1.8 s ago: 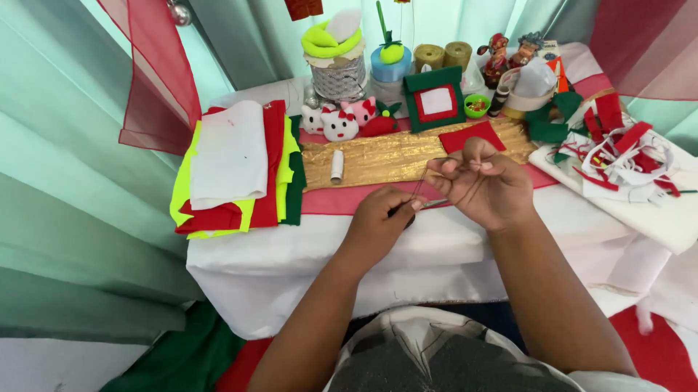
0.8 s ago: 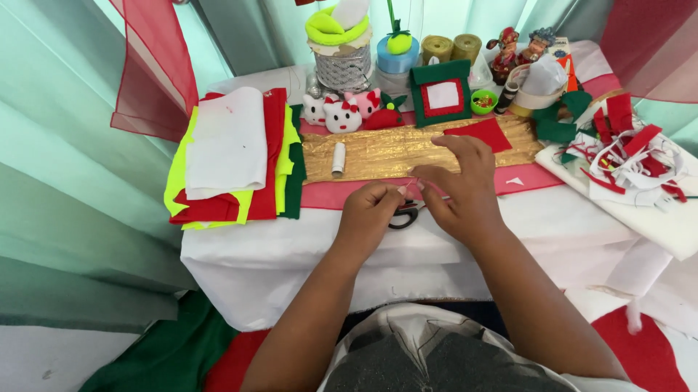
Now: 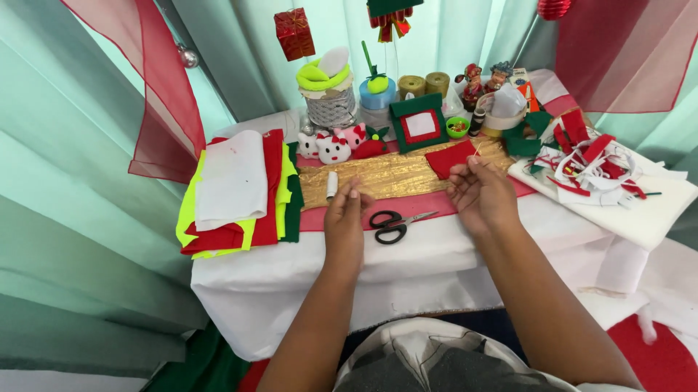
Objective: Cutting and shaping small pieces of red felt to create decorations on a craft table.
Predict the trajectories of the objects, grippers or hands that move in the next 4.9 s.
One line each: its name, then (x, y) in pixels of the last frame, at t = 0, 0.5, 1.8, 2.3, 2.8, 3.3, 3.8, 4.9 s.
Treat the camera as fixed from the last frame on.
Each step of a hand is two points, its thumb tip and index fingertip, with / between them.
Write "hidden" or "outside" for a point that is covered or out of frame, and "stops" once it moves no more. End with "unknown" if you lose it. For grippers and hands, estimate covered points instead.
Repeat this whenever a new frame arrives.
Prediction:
sewing needle with thread: (358, 185) (423, 190) (395, 207) (393, 204) (399, 200) (396, 170) (370, 137) (415, 186)
left hand: (354, 194)/(362, 180) (395, 212)/(390, 187) (394, 206)/(395, 200) (385, 198)/(389, 194) (390, 202)/(391, 199) (388, 164)/(393, 164) (363, 132)/(367, 141) (403, 184)/(413, 188)
right hand: (472, 160)/(471, 160) (431, 180)/(431, 174) (397, 225)/(395, 212) (405, 208)/(401, 202) (413, 203)/(408, 198) (433, 185)/(436, 184) (506, 190)/(502, 189) (433, 210)/(430, 202)

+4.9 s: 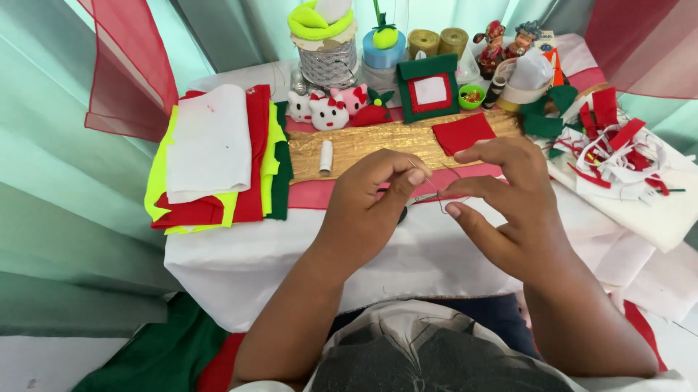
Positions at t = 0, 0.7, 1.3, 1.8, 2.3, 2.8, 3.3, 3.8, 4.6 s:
sewing needle with thread: (430, 173) (436, 196) (401, 173) (327, 160) (340, 167) (346, 171) (344, 172) (350, 171) (352, 173)
tiny white felt triangle: (502, 173) (502, 173) (502, 173) (502, 173) (502, 173) (501, 170) (523, 166) hidden hidden
left hand: (418, 171)/(427, 176) (427, 185)/(431, 196) (390, 168)/(394, 181) (312, 146)/(323, 152) (335, 159)/(338, 164) (338, 166)/(345, 169) (338, 166)/(344, 170) (343, 168)/(348, 172) (344, 171)/(350, 175)
right hand: (449, 203)/(445, 193) (449, 201)/(446, 206) (545, 156)/(534, 160) unknown

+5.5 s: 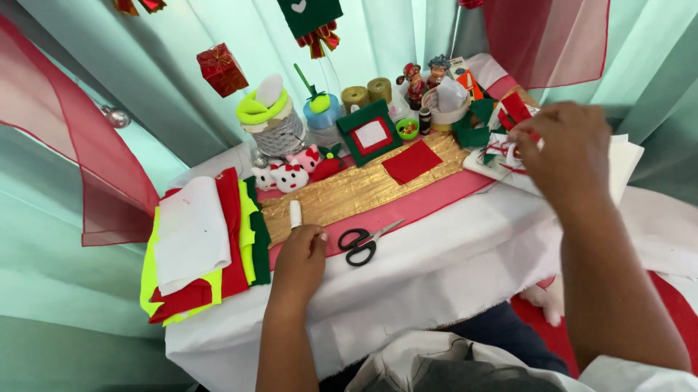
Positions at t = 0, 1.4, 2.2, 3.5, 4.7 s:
small red felt rectangle: (411, 162) (411, 162) (411, 162) (365, 188) (317, 204)
sewing needle with thread: hidden hidden hidden (357, 227) (313, 225)
dark green felt scrap: (474, 124) (476, 116) (514, 136) stops
left hand: (322, 236)/(328, 239) (326, 236)/(331, 242) (323, 229)/(328, 229) (348, 216)/(353, 215) (303, 218)/(309, 216)
right hand: (520, 132)/(516, 130) (484, 117)/(483, 92) (529, 126)/(517, 128) (387, 189)/(384, 186) (517, 149)/(521, 106)

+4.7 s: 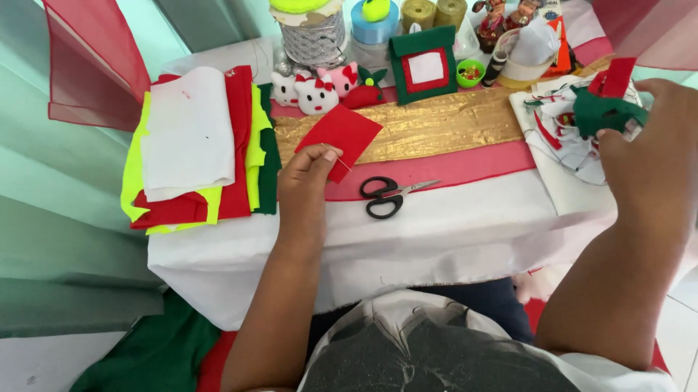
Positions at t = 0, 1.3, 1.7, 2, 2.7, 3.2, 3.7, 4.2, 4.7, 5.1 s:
small red felt rectangle: (341, 137) (275, 135) (281, 129) (299, 134) (305, 135) (309, 135) (311, 140) (313, 140) (318, 141) (321, 139)
white thread spool: (319, 143) (319, 143) (405, 93) (476, 51) (506, 37) (492, 40) (491, 47) hidden hidden hidden
sewing needle with thread: (342, 163) (278, 160) (284, 158) (299, 161) (303, 160) (304, 160) (307, 165) (310, 165) stops
left hand: (333, 152)/(340, 152) (260, 156)/(262, 154) (267, 157)/(268, 153) (283, 159)/(285, 152) (289, 155)/(291, 152) (289, 155)/(291, 151) (292, 157)/(293, 154) (295, 157)/(294, 154) (297, 158)/(295, 157) (300, 157)/(304, 152)
right hand: (608, 134)/(639, 82) (331, 182)/(317, 168) (339, 150)/(332, 144) (475, 62)/(477, 39) (523, 19)/(532, 23) (502, 20)/(489, 22) (500, 27)/(489, 33) (493, 37)/(486, 36) (495, 40)/(495, 45) (496, 52)/(473, 46)

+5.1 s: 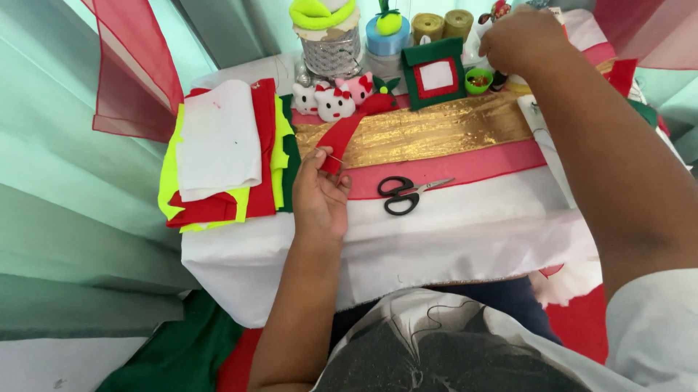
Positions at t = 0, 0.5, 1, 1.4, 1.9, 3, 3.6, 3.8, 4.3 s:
small red felt rectangle: (339, 139) (364, 146) (384, 150) (386, 146) (381, 146) (396, 170) (401, 171) (395, 167) (400, 178)
sewing needle with thread: (336, 159) (361, 166) (392, 173) (399, 178) (412, 168) hidden hidden hidden hidden
left hand: (323, 152)/(325, 148) (351, 155)/(355, 153) (385, 167)/(390, 165) (397, 173)/(400, 169) (371, 172)/(367, 134) (395, 170)/(388, 163) (396, 172)/(391, 164) (387, 166)/(390, 169) (406, 181)/(399, 173)
right hand: (501, 56)/(479, 51) (435, 154)/(424, 142) (398, 175)/(404, 175) (396, 182)/(403, 170) (413, 167)/(409, 164) (413, 186)/(409, 186) (417, 171)/(415, 169) (412, 178)/(411, 173) (418, 172)/(417, 167)

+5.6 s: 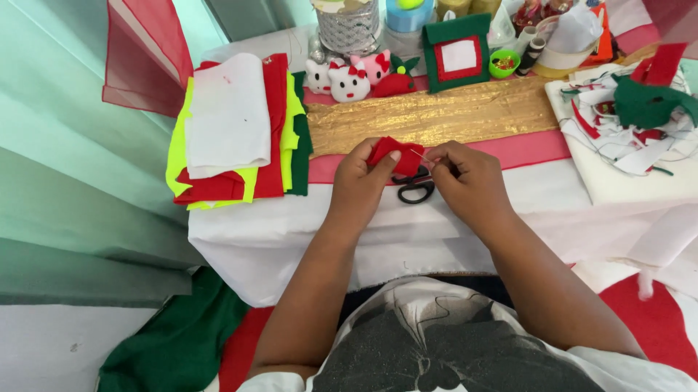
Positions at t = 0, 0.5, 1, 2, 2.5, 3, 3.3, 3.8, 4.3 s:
small red felt rectangle: (396, 156) (402, 160) (397, 160) (402, 162) (404, 164) (408, 166) (404, 165) stops
left hand: (395, 156)/(399, 146) (408, 161)/(412, 153) (402, 154)/(404, 151) (396, 148)/(400, 146) (398, 150)/(402, 149) (401, 150)/(406, 151) (398, 153)/(402, 148) (403, 158)/(405, 147) (409, 163)/(407, 141)
right hand: (435, 163)/(427, 160) (433, 165)/(420, 157) (426, 165)/(417, 158) stops

